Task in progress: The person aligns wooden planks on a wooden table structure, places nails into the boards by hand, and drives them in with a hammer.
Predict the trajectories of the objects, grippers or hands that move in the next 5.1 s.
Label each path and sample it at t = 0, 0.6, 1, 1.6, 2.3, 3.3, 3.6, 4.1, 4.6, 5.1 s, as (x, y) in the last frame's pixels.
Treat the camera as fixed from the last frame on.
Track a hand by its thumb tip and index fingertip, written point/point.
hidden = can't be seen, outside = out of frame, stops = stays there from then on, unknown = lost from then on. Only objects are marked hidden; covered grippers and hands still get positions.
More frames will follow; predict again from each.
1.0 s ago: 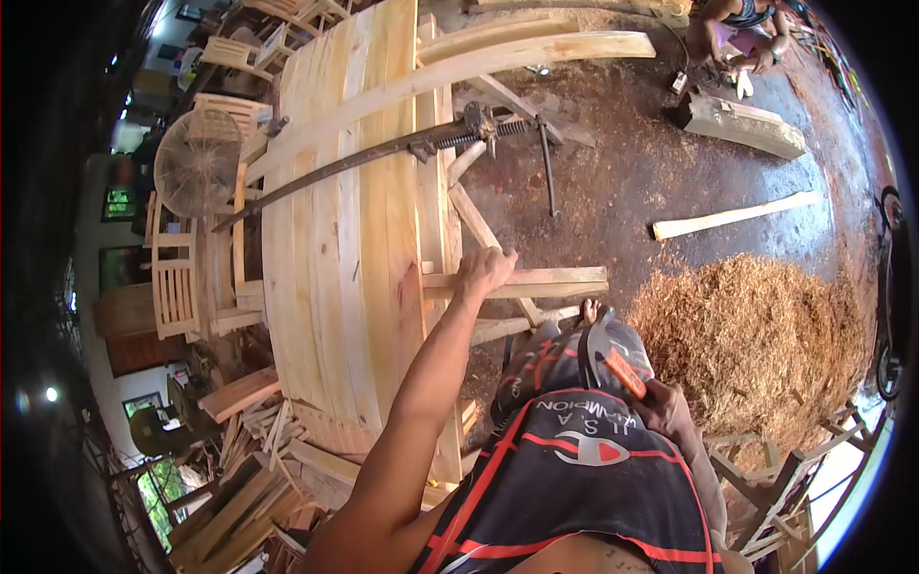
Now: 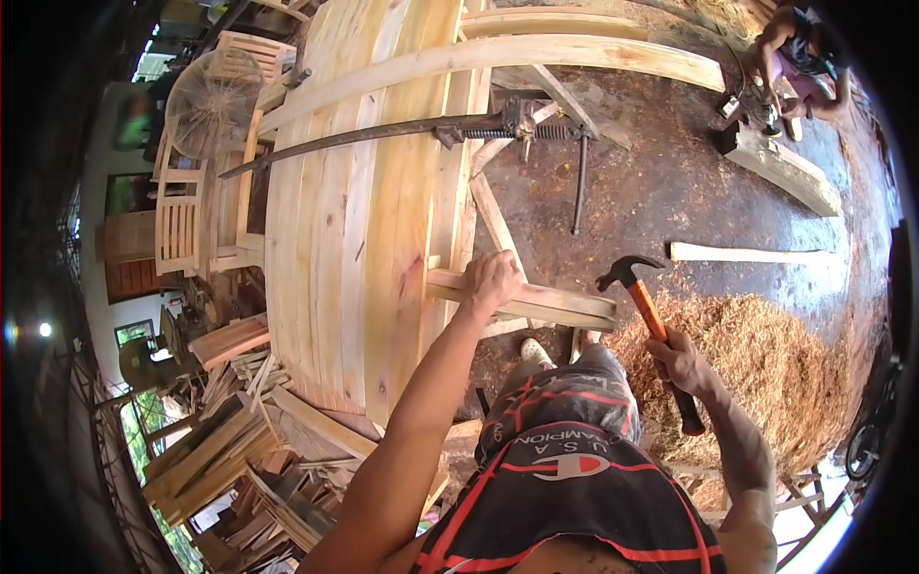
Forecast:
claw hammer with orange and black handle: (655, 327) (643, 402) (601, 408) (585, 445) (556, 457) (564, 459) (599, 427) (670, 325) (615, 304) (606, 303)
small metal nail: (359, 250) (359, 250) (359, 250) (359, 250) (359, 250) (394, 245) (408, 243) hidden hidden hidden
left hand: (511, 267)/(509, 263) (521, 274)/(522, 264) (519, 271)/(518, 269) (460, 286)/(451, 257) (381, 302)/(380, 293) (360, 254)/(359, 255) (415, 249)/(422, 242) (450, 258)/(456, 255) (452, 265)/(459, 264) (445, 267)/(456, 269)
right hand: (650, 342)/(655, 354) (627, 418)/(628, 424) (587, 419)/(588, 431) (567, 460)/(570, 466) (540, 472)/(544, 477) (548, 477)/(557, 474) (584, 449)/(590, 449) (644, 353)/(657, 342) (589, 328)/(601, 301) (589, 324)/(601, 307)

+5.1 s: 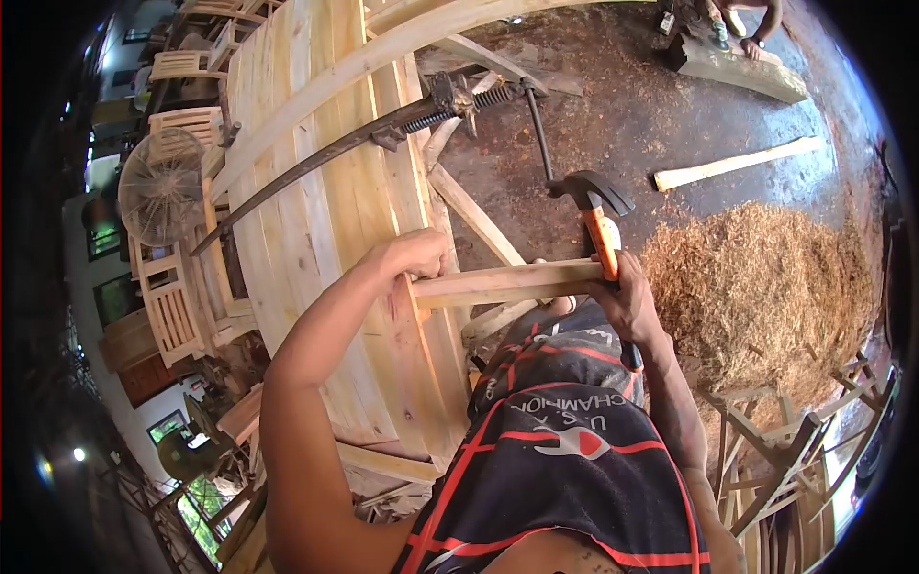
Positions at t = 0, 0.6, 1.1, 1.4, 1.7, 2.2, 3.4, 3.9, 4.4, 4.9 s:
claw hammer with orange and black handle: (607, 258) (597, 263) (587, 237) (587, 232) (591, 244) (591, 241) (559, 231) (561, 228) (580, 228) (632, 210)
left hand: (428, 273)/(441, 272) (424, 272)/(434, 270) (432, 274)/(435, 273) (449, 269)/(447, 258) (485, 311)/(476, 303) (440, 383)/(432, 381) (421, 443)/(426, 447) stops
right hand: (597, 287)/(604, 265) (600, 292)/(599, 261) (603, 263)/(611, 244) (605, 260)/(615, 247) (607, 269)/(619, 254) (605, 265)/(620, 251) (579, 266)/(584, 250) (580, 265)/(586, 250) (590, 250)/(599, 246) (637, 241)/(652, 231)

